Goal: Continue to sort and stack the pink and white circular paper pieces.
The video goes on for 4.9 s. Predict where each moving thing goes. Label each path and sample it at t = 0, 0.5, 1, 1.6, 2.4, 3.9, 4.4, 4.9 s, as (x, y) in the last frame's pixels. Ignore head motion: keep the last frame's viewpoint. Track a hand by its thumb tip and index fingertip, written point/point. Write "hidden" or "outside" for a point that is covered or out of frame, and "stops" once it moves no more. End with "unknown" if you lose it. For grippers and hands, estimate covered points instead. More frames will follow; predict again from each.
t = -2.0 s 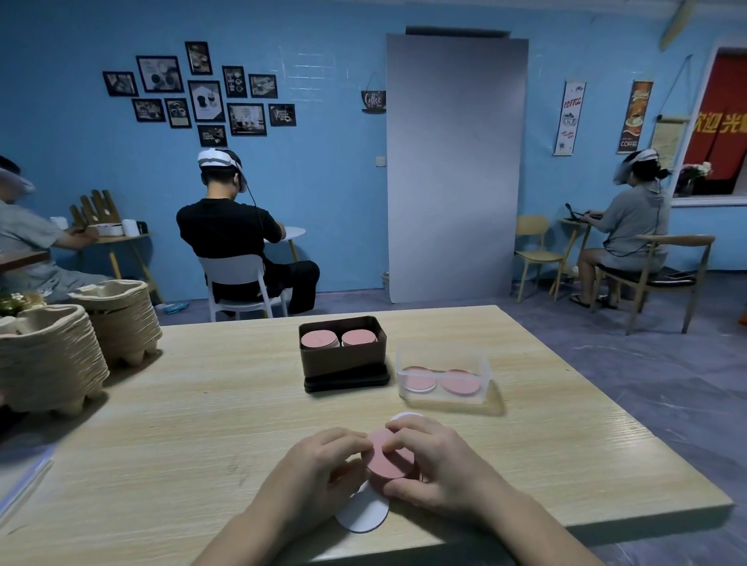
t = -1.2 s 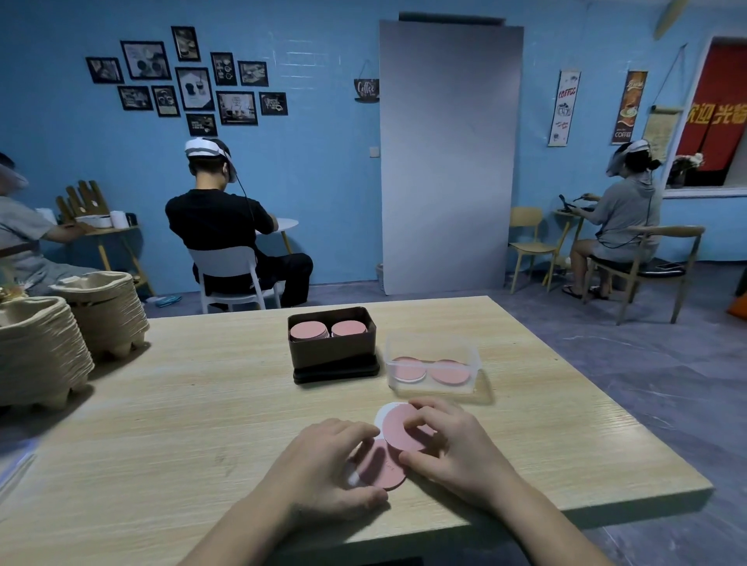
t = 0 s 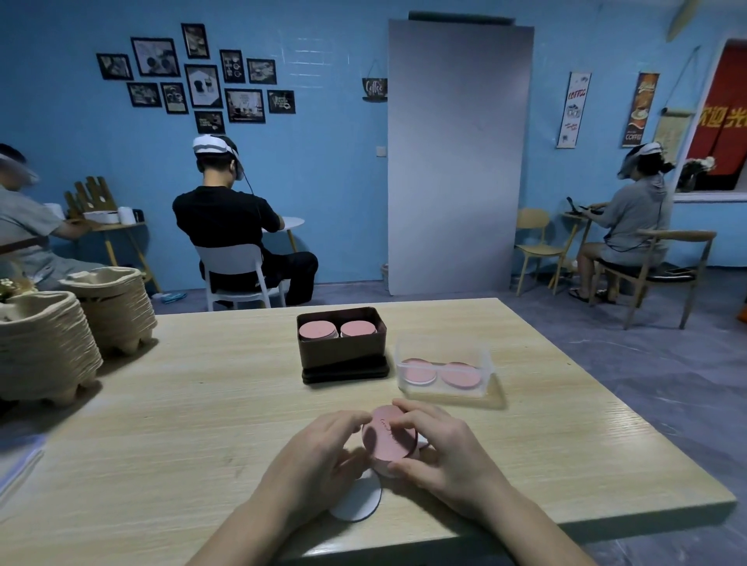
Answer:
stack of pink and white paper discs: (390, 433) (395, 437) (420, 419) (406, 431) (409, 428) (443, 415) (428, 422) (432, 419)
left hand: (369, 452)/(373, 418) (379, 455)/(383, 429) (400, 472)/(393, 417) (397, 459)/(393, 405) (387, 448)/(394, 412) (407, 442)/(396, 391) (419, 444)/(413, 400) (410, 434)/(416, 407)
right hand: (389, 466)/(390, 426) (392, 471)/(391, 433) (413, 448)/(417, 420) (406, 462)/(400, 414) (408, 463)/(416, 435) (434, 444)/(450, 423) (428, 452)/(428, 406) (430, 449)/(436, 423)

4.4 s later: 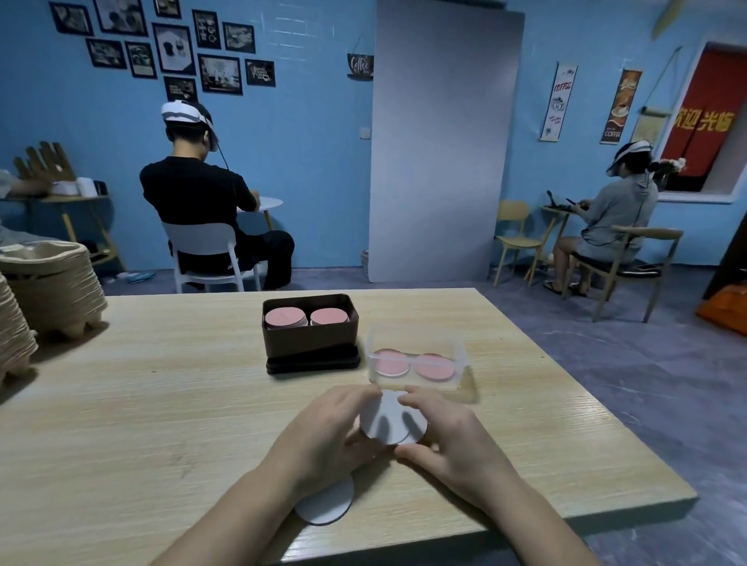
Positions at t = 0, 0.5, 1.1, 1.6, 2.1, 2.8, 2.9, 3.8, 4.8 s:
stack of pink and white paper discs: (397, 418) (401, 414) (413, 408) (413, 408) (399, 411) (402, 414) (403, 413) (412, 410) (399, 412)
left hand: (387, 442)/(382, 394) (377, 430)/(385, 401) (380, 433)/(373, 387) (381, 435)/(373, 382) (387, 434)/(383, 406) (375, 436)/(388, 400) (382, 437)/(389, 399) (385, 434)/(376, 381) (385, 433)/(385, 400)
right hand: (396, 449)/(398, 400) (398, 446)/(406, 419) (404, 439)/(418, 415) (405, 440)/(420, 419) (400, 446)/(403, 405) (399, 448)/(406, 415) (399, 447)/(407, 417) stops

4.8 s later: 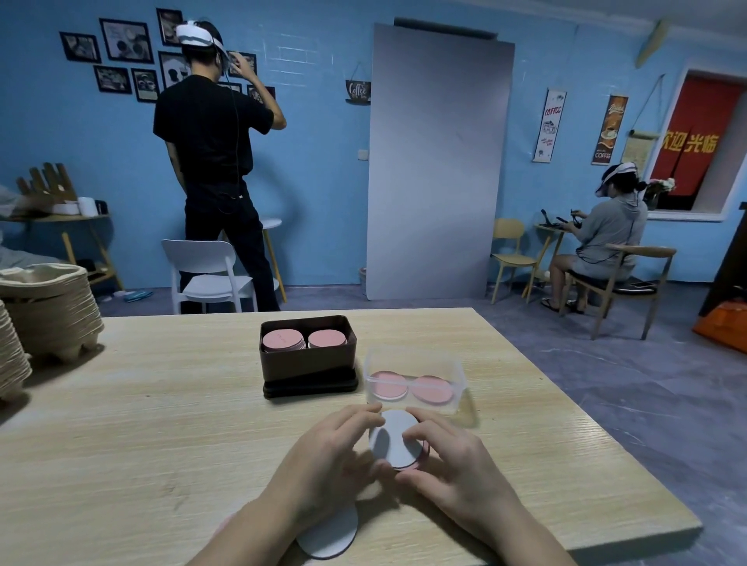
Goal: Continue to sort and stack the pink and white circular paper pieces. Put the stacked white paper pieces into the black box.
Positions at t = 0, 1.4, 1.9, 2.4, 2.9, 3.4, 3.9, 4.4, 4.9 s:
stack of pink and white paper discs: (397, 439) (335, 312) (324, 325) (323, 332) stops
small stack of pink paper discs: hidden hidden hidden hidden (235, 548) (231, 549) (261, 501) (304, 483) (311, 471)
white paper disc: (327, 528) (327, 528) (327, 528) (327, 528) (327, 528) (322, 529) (310, 500) (315, 485) hidden
left hand: (383, 460)/(383, 426) (278, 351)/(282, 340) (274, 357)/(281, 348) (276, 357)/(283, 348) (262, 466)/(268, 452) outside/(255, 493) (276, 533)/(277, 453) (297, 518)/(294, 442) (293, 497)/(297, 470)
right hand: (399, 474)/(410, 447) (324, 327)/(341, 313) (314, 340)/(330, 325) (322, 332)/(324, 326) (316, 473)/(316, 467) (332, 558)/(327, 495) (308, 536)/(313, 476) (306, 513)/(318, 488) (314, 504)/(326, 482)

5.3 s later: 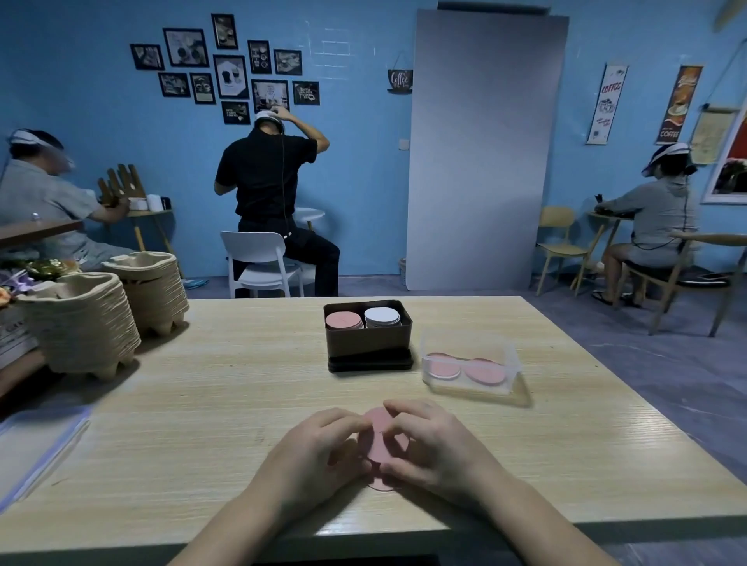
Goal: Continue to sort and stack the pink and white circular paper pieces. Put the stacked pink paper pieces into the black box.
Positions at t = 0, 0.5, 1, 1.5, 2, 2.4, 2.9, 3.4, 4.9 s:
small stack of pink paper discs: (383, 435) (413, 429) (405, 426) (408, 427) (409, 431) (409, 431) (407, 383) (387, 304) (381, 314)
left hand: (370, 460)/(371, 429) (386, 471)/(385, 418) (381, 445)/(372, 408) (390, 450)/(392, 409) (387, 453)/(397, 420) (392, 445)/(395, 430) (369, 388)/(366, 369) (349, 346)/(351, 329) (434, 374)/(439, 349)
right hand: (384, 466)/(388, 441) (408, 461)/(419, 434) (407, 457)/(409, 414) (410, 461)/(413, 428) (409, 465)/(416, 436) (409, 461)/(415, 437) (405, 407)/(413, 386) (381, 315)/(391, 305) (449, 362)/(445, 347)

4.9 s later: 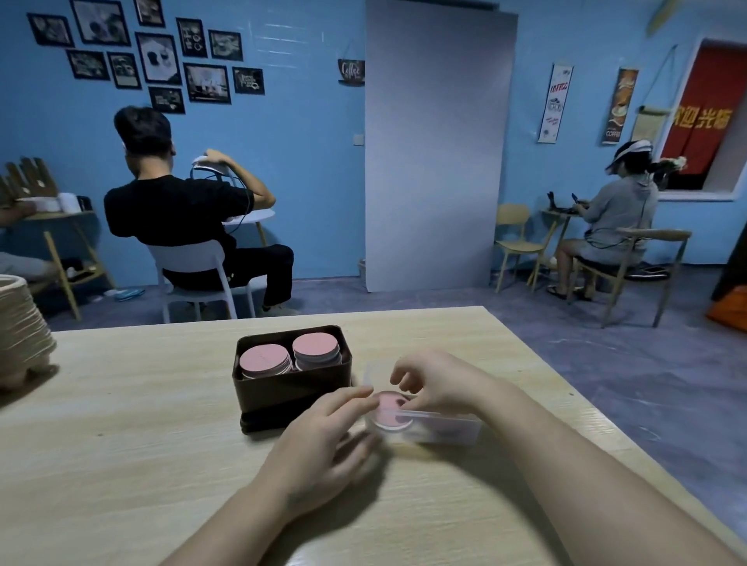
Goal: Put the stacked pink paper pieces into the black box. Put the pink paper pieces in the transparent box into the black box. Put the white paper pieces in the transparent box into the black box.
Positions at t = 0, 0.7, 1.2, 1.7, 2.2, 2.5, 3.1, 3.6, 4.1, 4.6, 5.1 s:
pink paper disc: (391, 410) (391, 416) (391, 413) (396, 382) (352, 349) (323, 332) (314, 343) stops
white paper disc: hidden hidden hidden (390, 416) (390, 416) (390, 416) (390, 416) (390, 416) (389, 417) (389, 406) (389, 363)
left hand: (375, 437)/(383, 400) (374, 434)/(383, 398) (372, 431)/(381, 399) (370, 431)/(380, 396) (277, 386)/(285, 370) (265, 399)/(274, 379) (270, 403)/(278, 380) (367, 419)/(376, 400) (365, 430)/(374, 408) (366, 430)/(376, 406) (339, 406)/(348, 388)
right hand: (399, 407)/(394, 386) (402, 407)/(388, 400) (396, 411)/(388, 400) (408, 398)/(397, 373) (353, 363)/(357, 337) (313, 340)/(328, 319) (335, 345)/(339, 327) (404, 404)/(397, 387) (413, 426)/(386, 398) (408, 411)/(390, 392) (402, 385)/(395, 354)

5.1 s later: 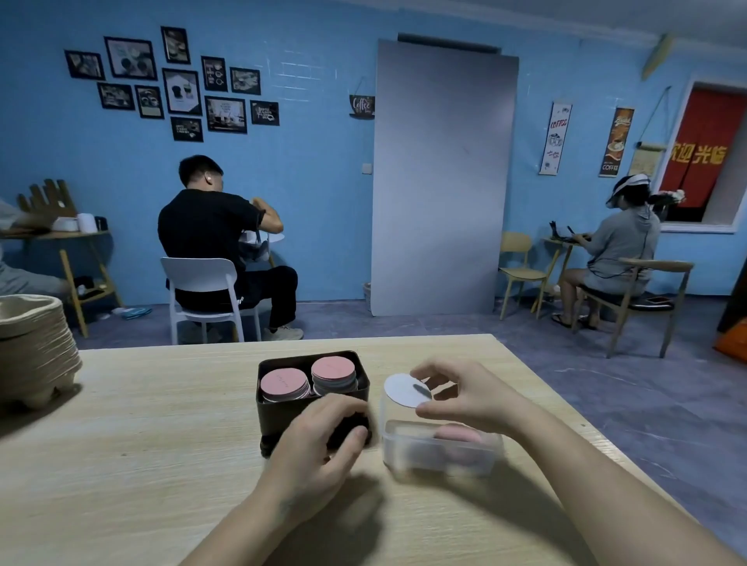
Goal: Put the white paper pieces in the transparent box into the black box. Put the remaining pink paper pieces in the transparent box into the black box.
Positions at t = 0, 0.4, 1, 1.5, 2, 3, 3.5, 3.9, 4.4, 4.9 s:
white paper disc: (407, 390) (339, 369) (284, 380) (283, 381) (283, 381) (283, 381) (283, 381) (283, 381) (283, 381) hidden
pink paper disc: (459, 441) (459, 441) (459, 441) (459, 441) (459, 441) (460, 441) (457, 421) (447, 402) (373, 373) (325, 365)
left hand: (362, 432)/(371, 413) (268, 417)/(279, 397) (252, 418)/(264, 395) (308, 420)/(317, 410) (440, 407)/(454, 401) (453, 434)/(462, 420) (455, 438)/(456, 399) (448, 419)/(445, 379) (368, 390)/(365, 357) (329, 372)/(318, 347)
right hand: (421, 411)/(414, 381) (341, 387)/(346, 355) (281, 387)/(290, 361) (382, 380)/(381, 375) (501, 439)/(501, 430) (494, 458)/(490, 437) (495, 455)/(490, 439) (499, 452)/(492, 432) (447, 417)/(442, 415) (387, 435)/(393, 435)

